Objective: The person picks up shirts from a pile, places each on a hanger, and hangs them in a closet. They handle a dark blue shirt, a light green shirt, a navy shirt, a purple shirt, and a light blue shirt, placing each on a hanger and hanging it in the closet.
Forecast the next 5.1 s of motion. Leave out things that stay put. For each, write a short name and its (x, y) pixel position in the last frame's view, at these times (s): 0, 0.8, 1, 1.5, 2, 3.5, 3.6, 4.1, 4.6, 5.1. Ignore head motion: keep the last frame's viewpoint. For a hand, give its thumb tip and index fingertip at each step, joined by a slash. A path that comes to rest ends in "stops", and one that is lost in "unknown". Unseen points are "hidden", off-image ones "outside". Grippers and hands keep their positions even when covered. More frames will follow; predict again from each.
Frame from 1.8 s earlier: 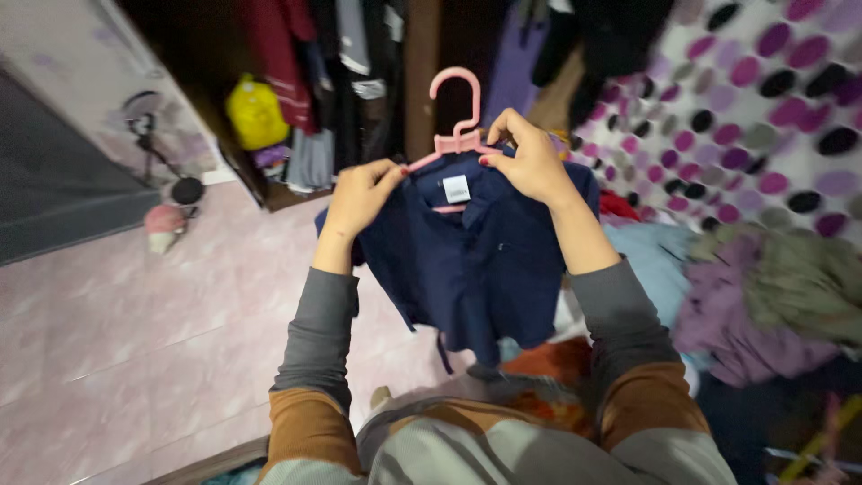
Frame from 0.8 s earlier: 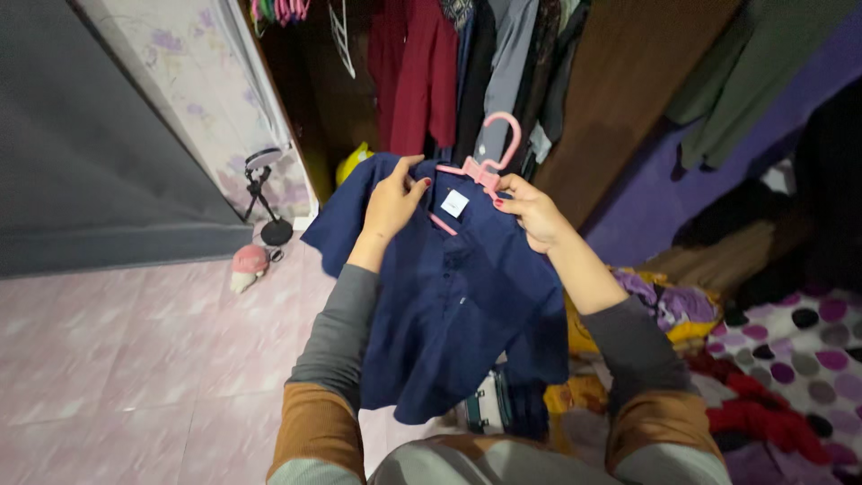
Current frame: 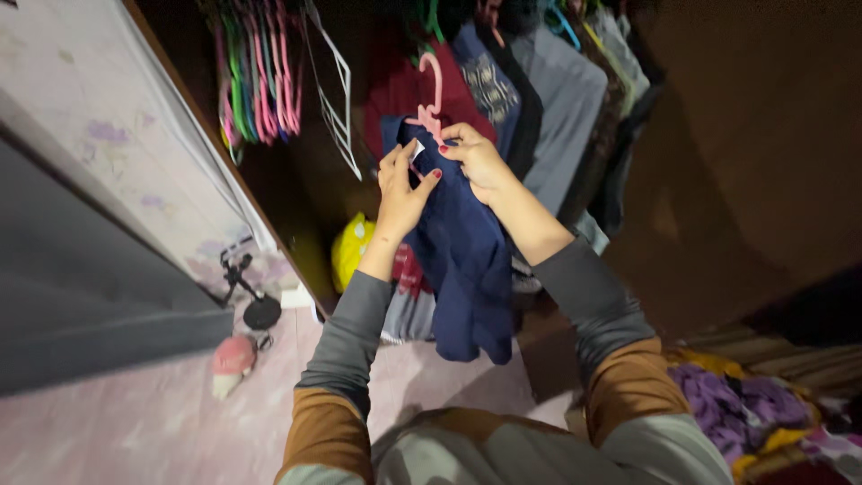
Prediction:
dark blue collared shirt: (461, 249) (422, 161) (422, 154) (421, 138) (423, 134) (519, 266) hidden hidden hidden hidden
pink plastic hanger: (427, 121) outside outside outside outside hidden hidden hidden hidden hidden
maroon shirt: (411, 84) (411, 84) (411, 84) (469, 101) (471, 110) (529, 258) hidden hidden hidden hidden
blue patterned shirt: (488, 92) (488, 92) (488, 92) (520, 77) (523, 88) hidden hidden hidden hidden hidden
left hand: (437, 176)/(412, 140) (440, 74)/(412, 34) (443, 81)/(409, 36) (451, 78)/(416, 21) (452, 70)/(411, 13) outside outside outside unknown
right hand: (440, 148)/(439, 135) (412, 17)/(415, 0) (403, 31)/(411, 7) (466, 47)/(459, 5) (477, 44)/(475, 15) outside outside unknown

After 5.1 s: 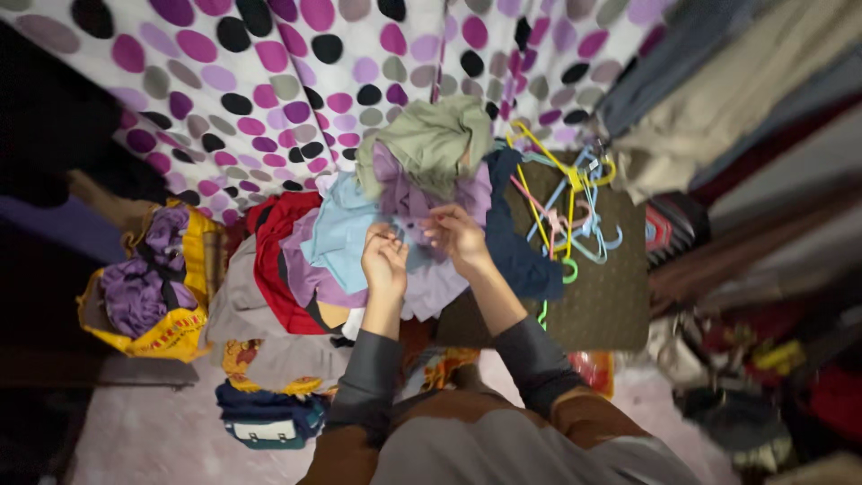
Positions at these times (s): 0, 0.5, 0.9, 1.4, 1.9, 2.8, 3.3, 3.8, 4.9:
light green shirt: (431, 141) (427, 144) (441, 86) (476, 83) (452, 141) (421, 217) (413, 224) (415, 234) (386, 247)
pink plastic hanger: (552, 222) (552, 222) (552, 222) (552, 222) (552, 222) (552, 222) (552, 222) (552, 222) (527, 238)
purple shirt: (424, 209) (424, 209) (424, 209) (449, 270) (435, 231) (427, 309) stops
left hand: (386, 238)/(384, 226) (403, 234)/(398, 220) (468, 184)/(431, 143) (441, 265)/(436, 242) (428, 212)/(394, 184) (359, 182)/(351, 172) (385, 204)/(383, 195) (384, 188)/(346, 169) (326, 208)/(331, 216)
right hand: (443, 219)/(436, 213) (476, 133)/(477, 119) (527, 27)/(537, 17) outside unknown

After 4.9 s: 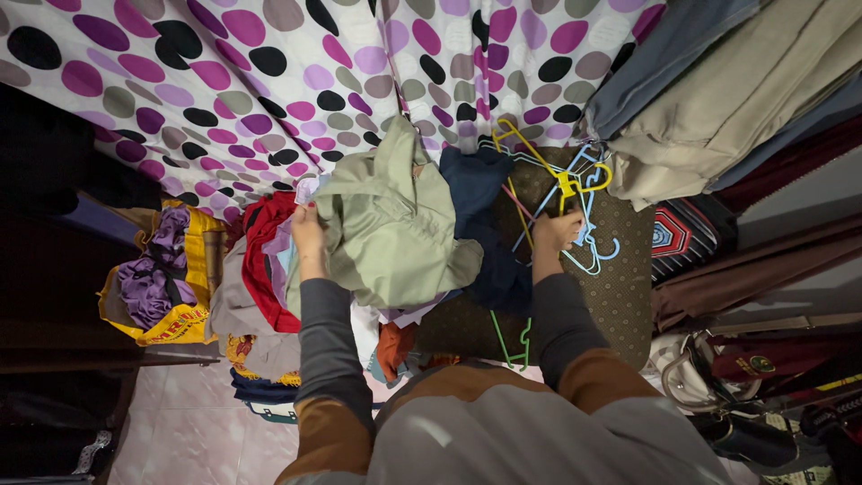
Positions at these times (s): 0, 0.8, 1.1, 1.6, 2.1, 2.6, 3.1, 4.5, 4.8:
light green shirt: (391, 229) (389, 222) (388, 219) (389, 223) (415, 223) (434, 240) (402, 275) (378, 244) (378, 243)
pink plastic hanger: (541, 222) (545, 218) (545, 223) (537, 218) (589, 183) (528, 175) (409, 214) (331, 190) (327, 193)
left hand: (313, 201)/(319, 210) (296, 225)/(291, 228) (299, 223)/(299, 226) (302, 205)/(308, 202) (328, 193)/(334, 186) (364, 165)/(363, 171) (373, 195)/(371, 186) (286, 236)/(278, 224) (286, 241)/(277, 232)
right hand: (545, 215)/(577, 210) (554, 219)/(570, 217) (563, 227)/(594, 231) (573, 200)/(569, 199) (661, 156)/(647, 169) (591, 123)/(585, 137) (423, 149)/(429, 161) (472, 149)/(464, 133) (474, 133)/(474, 118)

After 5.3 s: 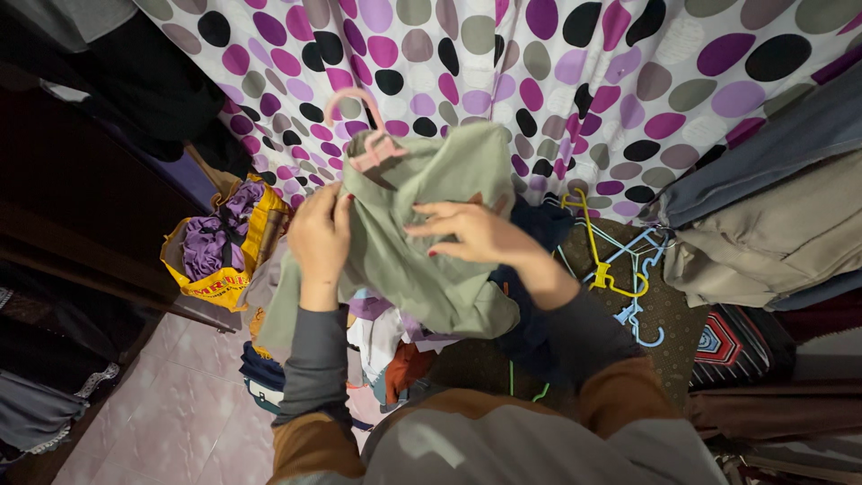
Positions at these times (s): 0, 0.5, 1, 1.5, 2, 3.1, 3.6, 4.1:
light green shirt: (424, 236) (406, 254) (400, 262) (382, 236) (387, 262) (326, 208) (347, 213) (335, 263)
pink plastic hanger: (377, 151) (384, 146) (341, 155) (263, 103) (368, 127) (267, 60) (319, 60) (313, 135)
left hand: (348, 196)/(340, 189) (325, 183)/(322, 175) (301, 200)/(278, 205) (224, 161)/(213, 155) (319, 161)/(309, 150) (167, 181)/(143, 178) (203, 244)/(213, 231) (209, 333)/(217, 326)
right hand: (440, 234)/(424, 217) (451, 151)/(445, 133) (475, 165)/(468, 143) (490, 139)/(493, 120) (367, 67)/(358, 66) (368, 43)/(365, 23) (406, 64)/(421, 52) (391, 149)/(401, 142)

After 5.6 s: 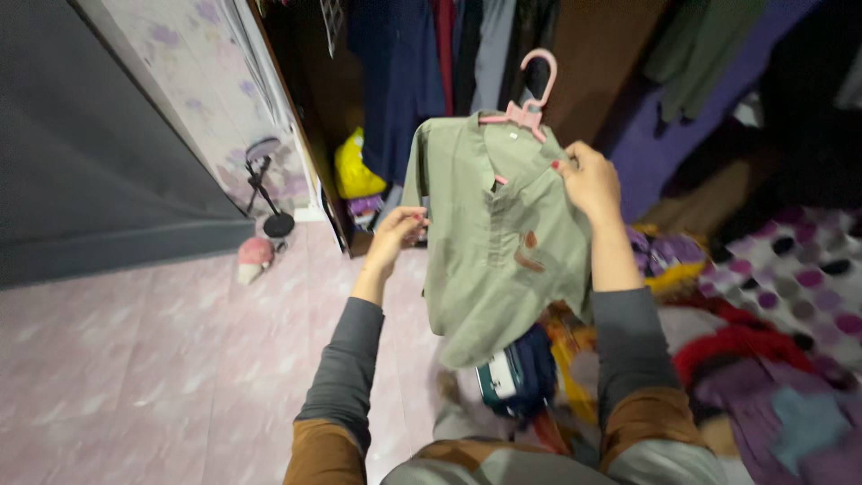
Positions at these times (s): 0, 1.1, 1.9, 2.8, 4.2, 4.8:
dark blue collared shirt: (397, 81) (397, 81) outside outside outside outside
light green shirt: (498, 242) (415, 35) outside outside outside outside
pink plastic hanger: (523, 117) outside outside outside outside outside
maroon shirt: (443, 47) (443, 47) (443, 47) (443, 47) outside outside
left hand: (414, 220)/(421, 215) outside outside outside outside outside
right hand: (558, 167)/(568, 162) outside outside outside outside outside

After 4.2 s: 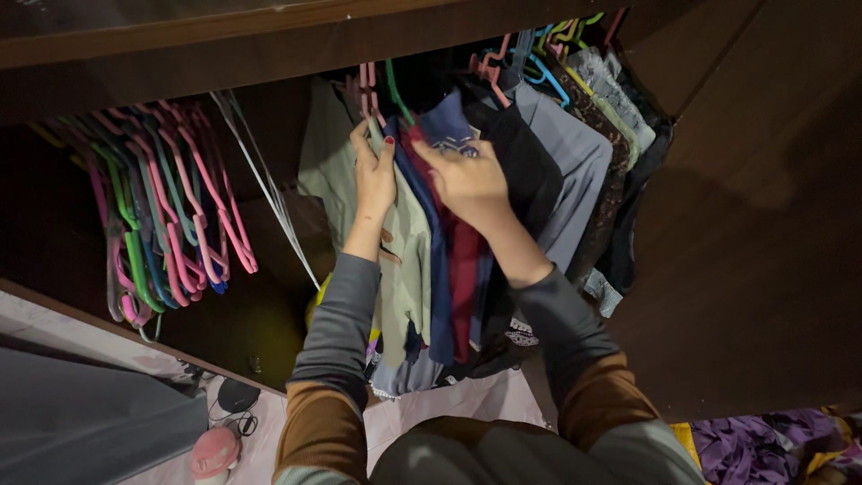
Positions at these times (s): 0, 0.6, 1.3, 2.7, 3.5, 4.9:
dark blue collared shirt: (434, 249) (482, 269) (482, 269) hidden hidden hidden
pink plastic hanger: (374, 98) (380, 118) hidden hidden hidden hidden
light green shirt: (391, 249) (377, 221) (377, 221) hidden hidden hidden
pink plastic hanger: (361, 100) (363, 117) hidden hidden hidden hidden
maroon shirt: (461, 249) (491, 225) (491, 225) hidden hidden hidden
blue patterned shirt: (458, 141) (496, 164) (496, 164) hidden hidden hidden
left hand: (388, 141)/(365, 121) (455, 198)/(455, 173) (651, 368)/(697, 378) unknown
right hand: (437, 172)/(420, 143) (504, 190)/(504, 174) (778, 480)/(739, 427) unknown

